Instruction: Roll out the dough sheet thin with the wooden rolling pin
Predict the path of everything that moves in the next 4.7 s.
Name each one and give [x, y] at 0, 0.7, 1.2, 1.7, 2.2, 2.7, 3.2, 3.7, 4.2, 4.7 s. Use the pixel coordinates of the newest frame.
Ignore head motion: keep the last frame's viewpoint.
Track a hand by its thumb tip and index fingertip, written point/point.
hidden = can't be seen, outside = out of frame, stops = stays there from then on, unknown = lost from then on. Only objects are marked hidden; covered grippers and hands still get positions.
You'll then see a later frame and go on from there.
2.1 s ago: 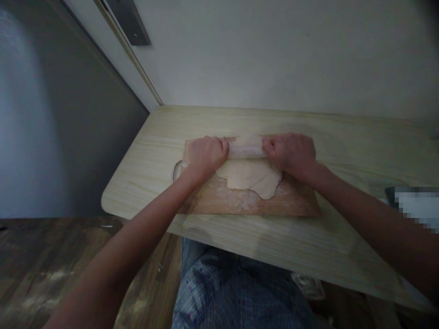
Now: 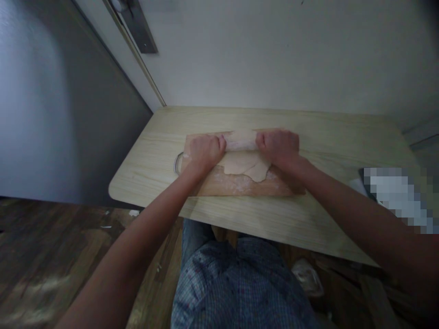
wooden rolling pin: [241, 145] [241, 153] [243, 147] [243, 147] [243, 157] [242, 152] [243, 146] [242, 149] [242, 160] [242, 151]
left hand: [222, 136]/[212, 145] [226, 151]/[218, 152] [230, 136]/[220, 149] [228, 137]/[218, 146] [228, 160]/[221, 158] [231, 144]/[219, 154] [226, 133]/[219, 144] [228, 140]/[220, 148] [224, 168]/[215, 164] [226, 141]/[218, 144]
right hand: [260, 134]/[264, 142] [260, 150]/[265, 148] [259, 135]/[266, 143] [259, 136]/[265, 143] [262, 159]/[264, 153] [257, 146]/[264, 150] [256, 131]/[263, 141] [258, 139]/[262, 146] [265, 163]/[269, 159] [262, 140]/[262, 140]

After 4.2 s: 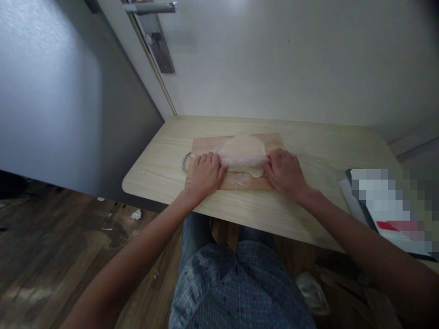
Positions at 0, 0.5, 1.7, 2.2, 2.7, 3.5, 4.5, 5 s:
wooden rolling pin: [242, 161] [243, 154] [243, 141] [242, 143] [244, 143] [244, 149] [242, 159] [242, 164]
left hand: [226, 167]/[219, 164] [229, 144]/[222, 147] [220, 122]/[219, 125] [222, 126]/[220, 129] [231, 129]/[227, 136] [243, 141]/[238, 145] [240, 165]/[241, 159] [241, 175]/[241, 163]
right hand: [263, 163]/[266, 161] [260, 144]/[260, 144] [253, 115]/[260, 123] [256, 123]/[258, 129] [253, 127]/[254, 134] [248, 142]/[247, 143] [250, 165]/[246, 157] [252, 174]/[246, 162]

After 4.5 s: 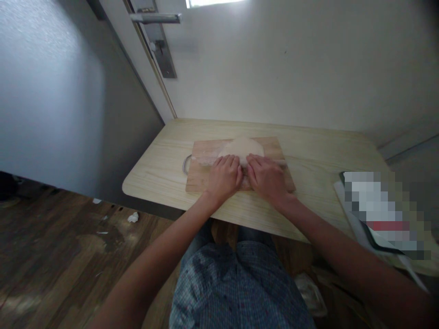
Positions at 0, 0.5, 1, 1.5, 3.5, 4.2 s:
wooden rolling pin: [241, 162] [242, 166] [242, 173] [237, 176] [242, 164] [242, 169]
left hand: [240, 168]/[240, 161] [240, 177]/[240, 165] [239, 189]/[240, 176] [212, 180]/[211, 172] [215, 168]/[213, 164] [212, 165]/[214, 170]
right hand: [249, 167]/[245, 160] [251, 175]/[246, 164] [253, 191]/[247, 176] [265, 181]/[262, 170] unknown

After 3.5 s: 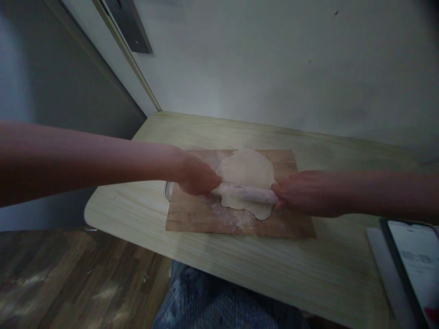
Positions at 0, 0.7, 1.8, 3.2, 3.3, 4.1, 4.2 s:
left hand: [209, 196]/[205, 192] [204, 190]/[207, 195] [206, 193]/[209, 189] [211, 196]/[212, 187] [212, 195]/[212, 188] [210, 187]/[200, 186] [209, 192]/[198, 190]

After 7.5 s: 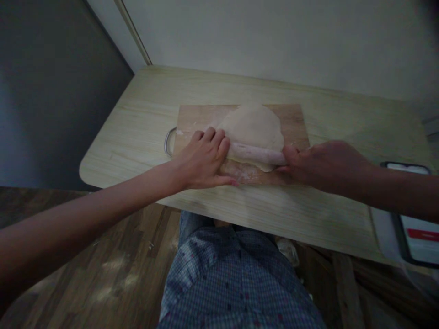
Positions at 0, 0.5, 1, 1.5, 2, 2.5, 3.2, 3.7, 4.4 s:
wooden rolling pin: [251, 154] [252, 147] [252, 150] [250, 153] [250, 163] [252, 144] [285, 127] [290, 121] [288, 123]
pale dough sheet: [250, 137] [250, 137] [250, 137] [250, 137] [250, 137] [250, 137] [250, 156] [250, 176] [254, 161]
left hand: [240, 186]/[226, 151] [238, 165]/[230, 140] [240, 176]/[229, 146] [238, 175]/[230, 140] [242, 182]/[227, 151] [213, 168]/[202, 145] [239, 153]/[229, 133] [249, 159]/[256, 142] [224, 88]/[224, 97]

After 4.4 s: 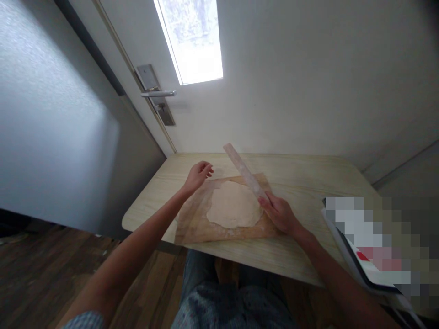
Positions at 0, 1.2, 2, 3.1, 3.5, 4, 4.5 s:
wooden rolling pin: [250, 179] [238, 207] [238, 207] [238, 200] [237, 208] [239, 204] [238, 195]
left hand: [212, 165]/[213, 169] [229, 212]/[216, 207] [227, 201]/[222, 192] [221, 185]/[219, 185] [221, 203]/[220, 192] [221, 194]/[221, 184] [222, 177]/[220, 175]
right hand: [259, 198]/[262, 207] [253, 214]/[264, 210] [251, 208]/[247, 191] [253, 186]/[253, 185] [255, 205]/[251, 194] [255, 194]/[253, 184] [252, 177]/[252, 169]

